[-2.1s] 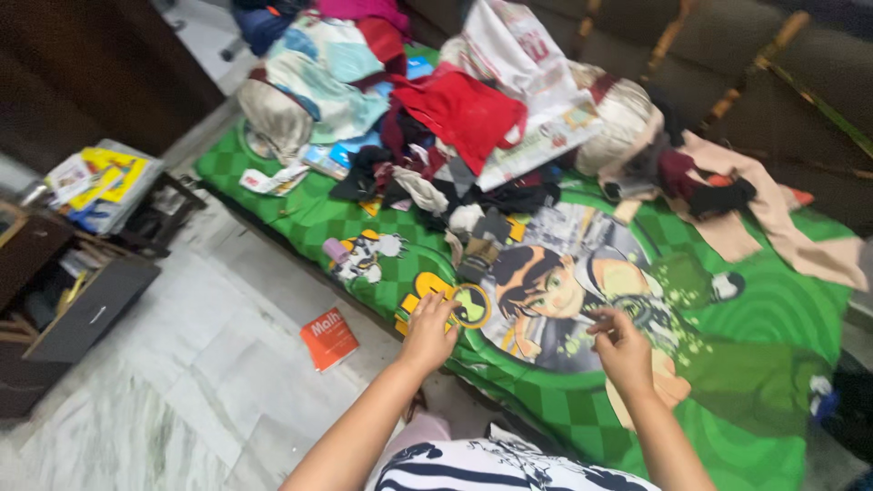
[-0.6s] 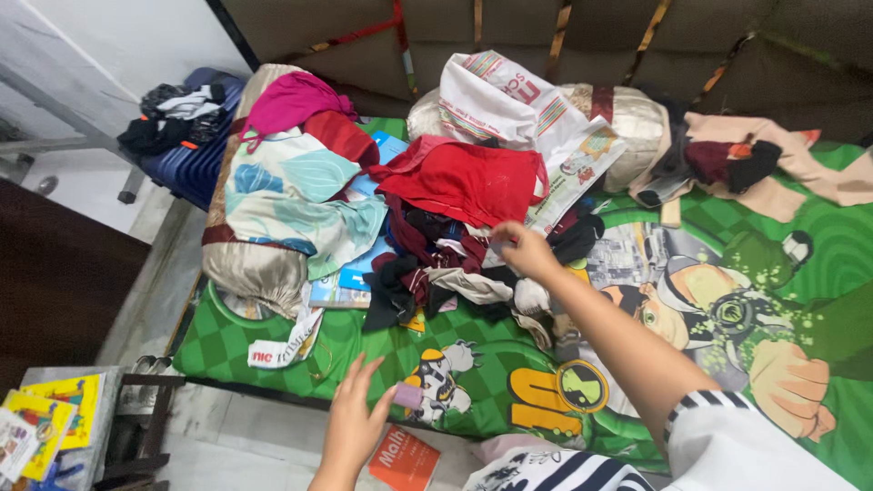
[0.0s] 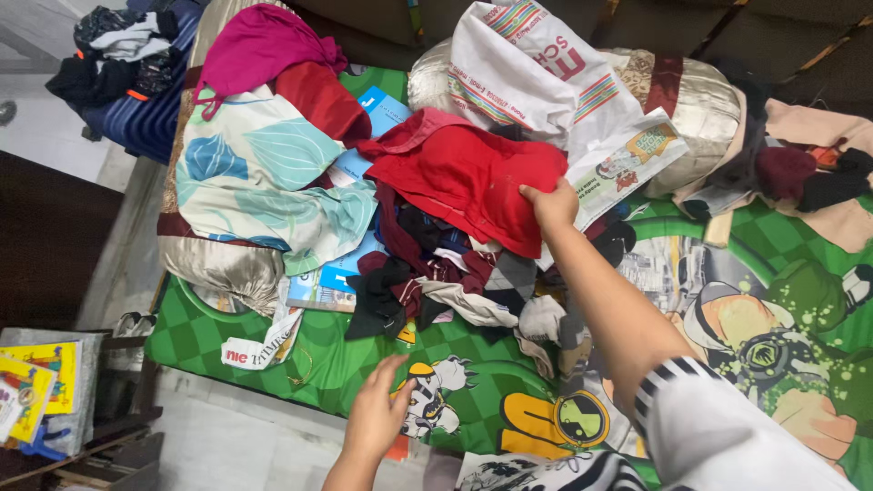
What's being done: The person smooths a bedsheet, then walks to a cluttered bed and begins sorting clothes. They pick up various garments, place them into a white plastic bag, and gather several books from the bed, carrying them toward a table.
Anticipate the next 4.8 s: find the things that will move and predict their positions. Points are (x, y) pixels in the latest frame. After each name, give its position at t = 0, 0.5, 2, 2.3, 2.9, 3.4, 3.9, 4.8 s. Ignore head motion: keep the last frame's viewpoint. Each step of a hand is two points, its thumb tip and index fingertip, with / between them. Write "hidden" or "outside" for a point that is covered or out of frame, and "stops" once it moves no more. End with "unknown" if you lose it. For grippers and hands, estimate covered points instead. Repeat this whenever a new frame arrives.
red garment: (467, 175) (495, 368) outside outside outside hidden hidden hidden
left hand: (413, 383)/(402, 353) (460, 347)/(448, 299) outside outside outside outside (345, 481)/(308, 442) (369, 319)/(358, 293)
right hand: (523, 190)/(546, 185) (588, 428)/(571, 421) outside outside outside outside (556, 368)/(550, 356) (522, 138)/(560, 85)

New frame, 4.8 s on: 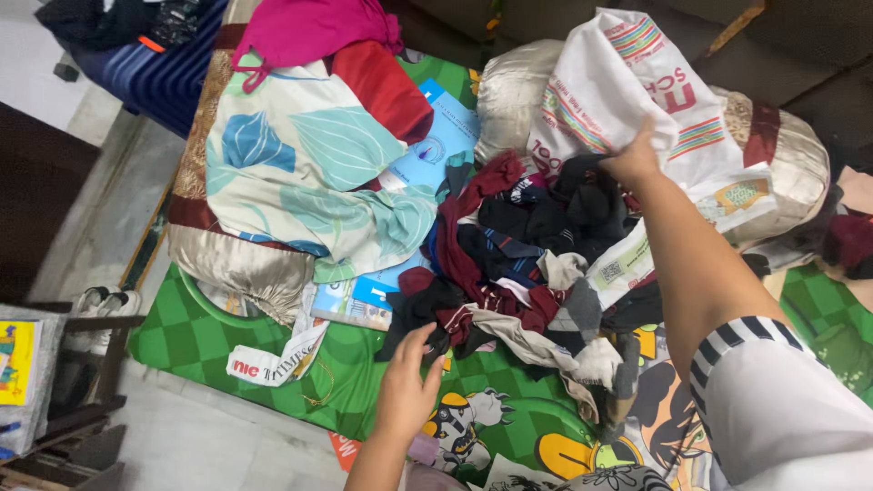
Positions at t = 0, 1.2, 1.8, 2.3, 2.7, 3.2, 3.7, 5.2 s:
white printed carry bag: (634, 102) (649, 106) hidden (497, 434) outside (409, 468) (403, 456) (435, 427)
left hand: (440, 358)/(429, 326) (433, 370)/(415, 339) (518, 440)/(428, 384) outside/(396, 490) outside outside/(390, 467) (393, 440)/(374, 410) (382, 447)/(390, 419)
right hand: (603, 166)/(653, 116) (578, 162)/(574, 149) unknown

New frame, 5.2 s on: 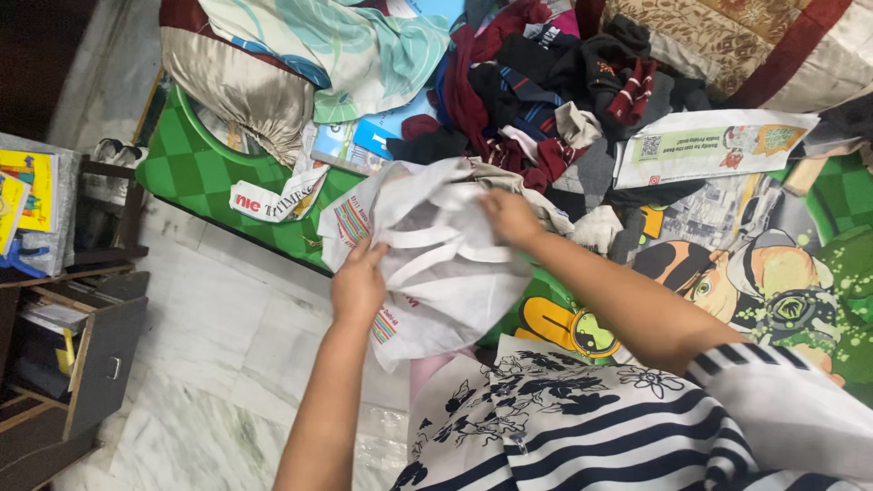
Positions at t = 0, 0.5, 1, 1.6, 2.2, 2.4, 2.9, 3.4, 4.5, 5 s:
white printed carry bag: (426, 256) (448, 266) (420, 244) (438, 218) (432, 215) (429, 221) (409, 242) (388, 235) (381, 242) (383, 246)
bunch of beige and maroon socks: (535, 175) (535, 175) (535, 175) (535, 175) (535, 152) (587, 127) (457, 229) (424, 209) hidden hidden
bunch of black and blue socks: (521, 93) (521, 93) (521, 93) (521, 93) (521, 93) (521, 93) (521, 93) (521, 93) (468, 212) (481, 244)
left hand: (372, 267)/(382, 244) (397, 317)/(368, 253) (392, 353)/(371, 283) (444, 279)/(411, 206) (440, 285)/(384, 212) (440, 296)/(385, 219) (445, 296)/(411, 244) (412, 278)/(367, 225) (430, 301)/(387, 231) (449, 325)/(444, 254)
right hand: (487, 206)/(488, 203) (541, 224)/(542, 212) (434, 209)/(431, 190) (535, 213)/(557, 127) (565, 168)/(577, 134) (623, 153)/(635, 114) (453, 230)/(447, 198) (441, 234)/(430, 210) (486, 218)/(483, 218) (418, 316)/(412, 307)

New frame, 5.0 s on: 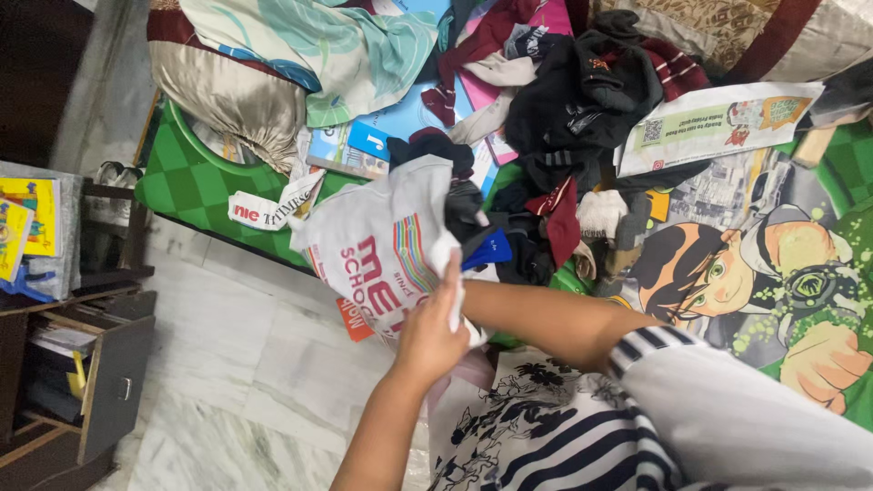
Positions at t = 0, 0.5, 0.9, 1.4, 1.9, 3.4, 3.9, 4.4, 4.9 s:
white printed carry bag: (382, 245) (386, 240) (391, 219) (387, 236) (402, 253) (357, 240) (372, 244) (388, 266) (402, 260)
bunch of black and blue socks: (484, 239) (471, 234) (473, 235) (470, 246) (478, 241) (391, 218) (402, 217) (406, 213) (438, 217)
small bunch of black and maroon socks: (430, 150) (430, 150) (430, 150) (430, 150) (430, 150) (425, 150) (499, 209) (437, 257) (424, 283)
left hand: (455, 323)/(445, 249) (418, 308)/(377, 242) (432, 283)/(397, 205) (419, 301)/(379, 230) (443, 340)/(398, 262) (360, 301)/(312, 246) (373, 312)/(347, 261) (403, 336)/(372, 277) (416, 333)/(388, 277)
right hand: (424, 318)/(417, 309) (551, 215)/(595, 162) (461, 216)/(495, 175) (524, 279)/(498, 227) (510, 227)/(508, 209) (435, 195)/(394, 172) (509, 254)/(483, 220) (430, 253)/(425, 240) (425, 326)/(424, 322)

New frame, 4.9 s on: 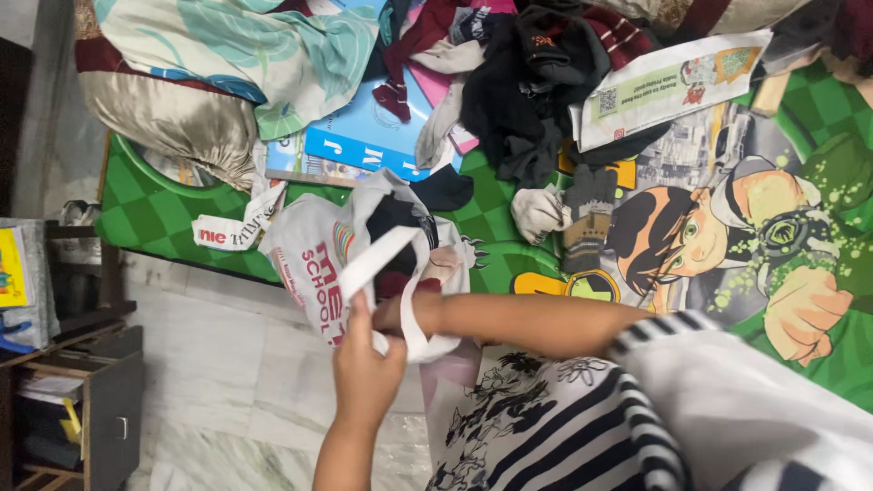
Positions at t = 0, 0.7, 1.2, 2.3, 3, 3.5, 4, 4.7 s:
white printed carry bag: (368, 266) (374, 253) (372, 244) (368, 277) (324, 290) (365, 267) (380, 238) (379, 238)
bunch of black and blue socks: (398, 218) (379, 216) (377, 207) (376, 221) (300, 241) (346, 203) (372, 180) (370, 179)
bunch of white socks: (540, 213) (511, 186) (462, 185) hidden (355, 316) (386, 306) (419, 264) (411, 255)
bunch of black and grey socks and gloves: (532, 89) (532, 89) (532, 89) (532, 89) (532, 89) (532, 89) (532, 89) (521, 125)
left hand: (392, 337)/(355, 285) (342, 300)/(290, 251) (347, 291)/(300, 242) (311, 310)/(269, 248) (272, 360)/(254, 305) (322, 332)/(279, 294) (357, 279)/(323, 241) (353, 290)/(372, 266)
right hand: (411, 326)/(409, 322) (473, 194)/(436, 167) (454, 200)/(451, 191) (427, 227)/(434, 220) (413, 239)/(420, 250) (431, 264)/(431, 250) (492, 134)/(498, 43) (527, 138)/(522, 95)

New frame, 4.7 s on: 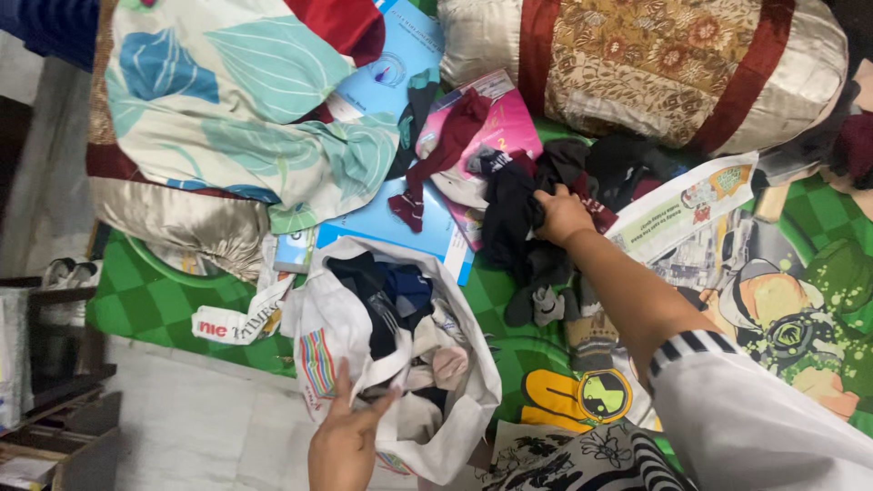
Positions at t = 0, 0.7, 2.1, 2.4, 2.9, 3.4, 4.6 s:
white printed carry bag: (393, 357) (383, 400) (370, 439) (384, 419) (381, 405) (378, 405) (374, 455)
bunch of black and grey socks and gloves: (532, 225) (455, 309) hidden hidden hidden hidden hidden
small grey sock: (547, 304) (547, 304) (547, 304) (510, 431) (475, 343) (472, 341) hidden
left hand: (364, 417)/(386, 390) (370, 469)/(326, 431) outside outside outside outside outside
right hand: (538, 238)/(533, 196) (503, 318)/(473, 296) (510, 324)/(512, 317) (522, 451)/(504, 415) (493, 369)/(470, 326) (461, 341)/(448, 290) (345, 481)/(320, 451)

